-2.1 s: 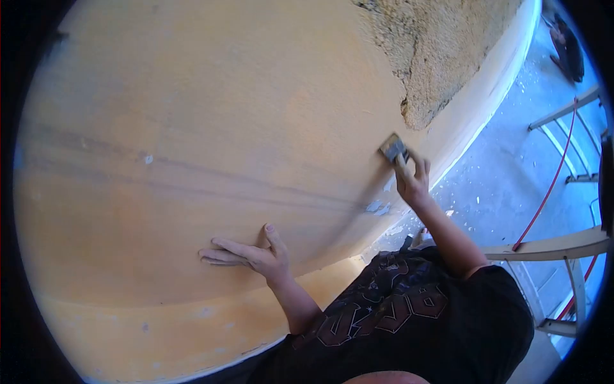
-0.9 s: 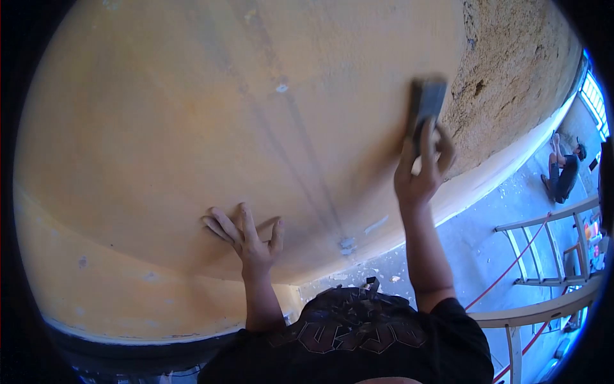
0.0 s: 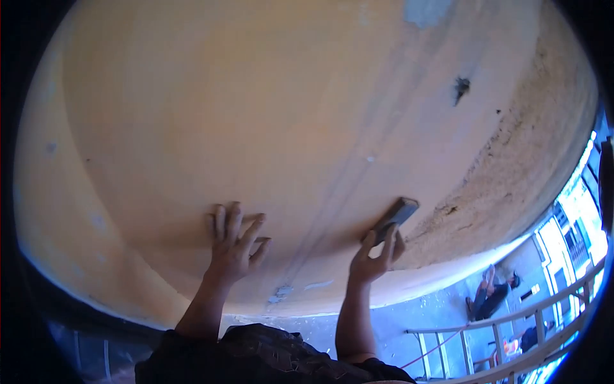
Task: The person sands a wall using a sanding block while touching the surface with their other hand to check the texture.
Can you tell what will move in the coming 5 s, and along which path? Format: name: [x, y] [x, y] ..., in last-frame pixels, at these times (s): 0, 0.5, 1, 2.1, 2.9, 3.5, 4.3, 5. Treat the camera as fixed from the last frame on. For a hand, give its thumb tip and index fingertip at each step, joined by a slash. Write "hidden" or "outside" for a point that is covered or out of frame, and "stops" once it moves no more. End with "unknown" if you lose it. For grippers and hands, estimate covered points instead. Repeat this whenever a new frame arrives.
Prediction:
dark gray sanding block: [394, 219] [363, 230] [348, 263] [390, 237] [349, 279] [406, 256] [370, 261] [414, 216]
left hand: [265, 242]/[258, 217] [260, 244]/[257, 219] [265, 246]/[243, 214] [270, 246]/[244, 209] [267, 250]/[253, 215] [271, 247]/[259, 214] [266, 251]/[259, 222] unknown
right hand: [374, 229]/[395, 220] [346, 239]/[364, 234] [338, 270]/[351, 266] [373, 249]/[390, 244] [341, 288]/[351, 282] [390, 264]/[406, 262] [354, 268]/[370, 266] [387, 236]/[408, 231]

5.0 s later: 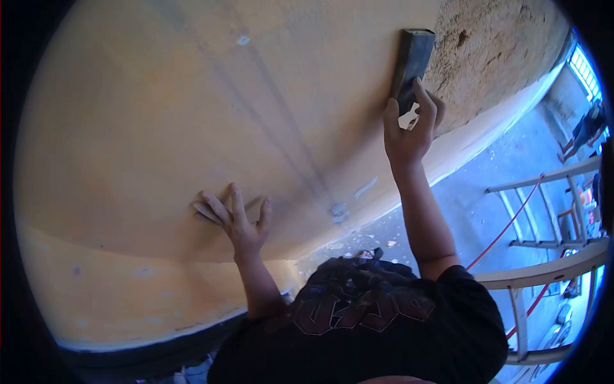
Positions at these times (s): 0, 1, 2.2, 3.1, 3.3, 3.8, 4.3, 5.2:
dark gray sanding block: [412, 67] [367, 97] [314, 130] [326, 146] [331, 118] [333, 151] [344, 167] [348, 152]
right hand: [391, 109]/[413, 90] [358, 136]/[376, 116] [303, 153]/[314, 141] [317, 161]/[328, 151] [317, 147]/[329, 136] [323, 174]/[335, 161] [333, 184]/[343, 176] [334, 173]/[347, 164]

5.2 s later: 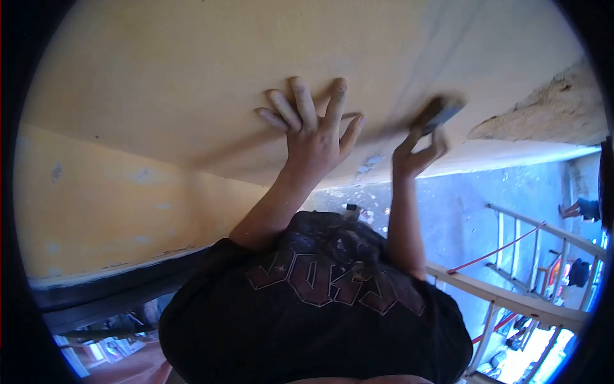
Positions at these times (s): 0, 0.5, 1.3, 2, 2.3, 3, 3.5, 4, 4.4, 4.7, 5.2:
dark gray sanding block: [438, 114] [459, 108] [456, 135] [540, 68] [506, 99] hidden hidden hidden hidden [521, 39] [447, 74]
left hand: [360, 124]/[337, 82] [364, 128]/[338, 84] [364, 123]/[329, 81] [361, 120]/[329, 80] [358, 116]/[318, 79] [355, 125]/[329, 90] [357, 124]/[334, 92] [357, 121]/[339, 89] [356, 125]/[337, 92] [357, 122]/[336, 89] [328, 155]/[293, 109]
right hand: [414, 126]/[434, 125] [431, 119]/[451, 121] [443, 141]/[458, 139] [520, 95]/[542, 94] [486, 111]/[506, 111] unknown

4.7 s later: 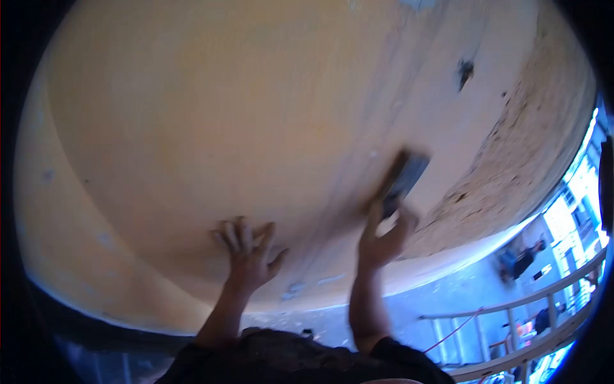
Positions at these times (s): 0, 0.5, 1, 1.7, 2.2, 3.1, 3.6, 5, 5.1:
dark gray sanding block: [403, 180] [350, 216] [313, 261] [311, 252] [332, 225] [315, 236] [312, 244] [370, 246] [399, 221]
left hand: [283, 250]/[271, 225] [260, 270]/[241, 234] [249, 287]/[252, 271] [275, 256]/[273, 219] [230, 256]/[198, 220] [245, 249]/[219, 211] [289, 257]/[285, 226] [307, 262]/[291, 230] [310, 260]/[289, 227]
right hand: [376, 205]/[397, 198] [342, 230]/[354, 225] [306, 271]/[317, 267] [302, 266]/[315, 261] [317, 246]/[331, 243] [304, 249]/[319, 247] [300, 259]/[314, 254] [360, 256]/[373, 253] [385, 235]/[399, 233]

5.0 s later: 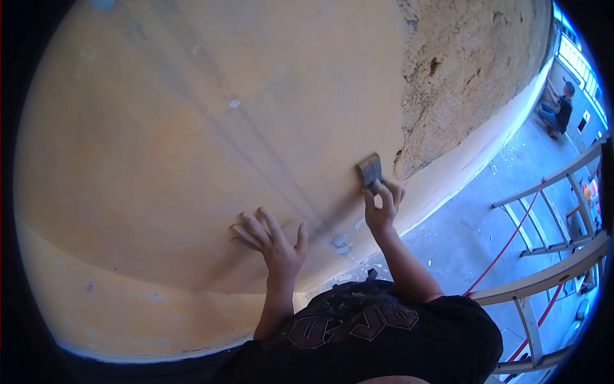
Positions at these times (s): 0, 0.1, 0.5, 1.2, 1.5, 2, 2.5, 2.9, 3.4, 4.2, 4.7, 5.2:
dark gray sanding block: [370, 173] [376, 134] [380, 146] [387, 139] [390, 187] [378, 203] [361, 221] [333, 238] [330, 235] [307, 225] [323, 223] [334, 220]
left hand: [305, 226]/[261, 209] [308, 222]/[259, 208] [319, 224]/[265, 208] [308, 216]/[259, 208] [308, 219]/[259, 210] [309, 219]/[262, 208] [309, 221]/[259, 208] [301, 230]/[259, 208] [269, 243]/[233, 233] [263, 240]/[230, 223] [262, 250]/[237, 232] [267, 239]/[237, 218]
right hand: [367, 189]/[377, 179] [371, 157]/[383, 147] [375, 170]/[388, 158] [383, 167]/[394, 157] [384, 200]/[393, 192] [370, 212]/[378, 205] [354, 229]/[362, 223] [333, 246]/[341, 241] [328, 246]/[340, 237] [315, 237]/[325, 224] [323, 236]/[338, 227] [323, 233]/[342, 222]

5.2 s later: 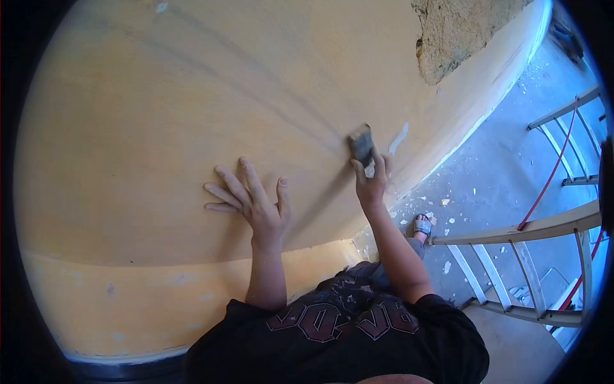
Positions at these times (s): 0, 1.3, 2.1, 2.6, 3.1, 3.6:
dark gray sanding block: [362, 145] [281, 40] [247, 188] [323, 142] [324, 123] [310, 108]
right hand: [352, 162]/[372, 146] [289, 80]/[308, 40] [204, 122]/[195, 76] [313, 140]/[329, 123] [321, 143]/[339, 122] [306, 129]/[323, 107]

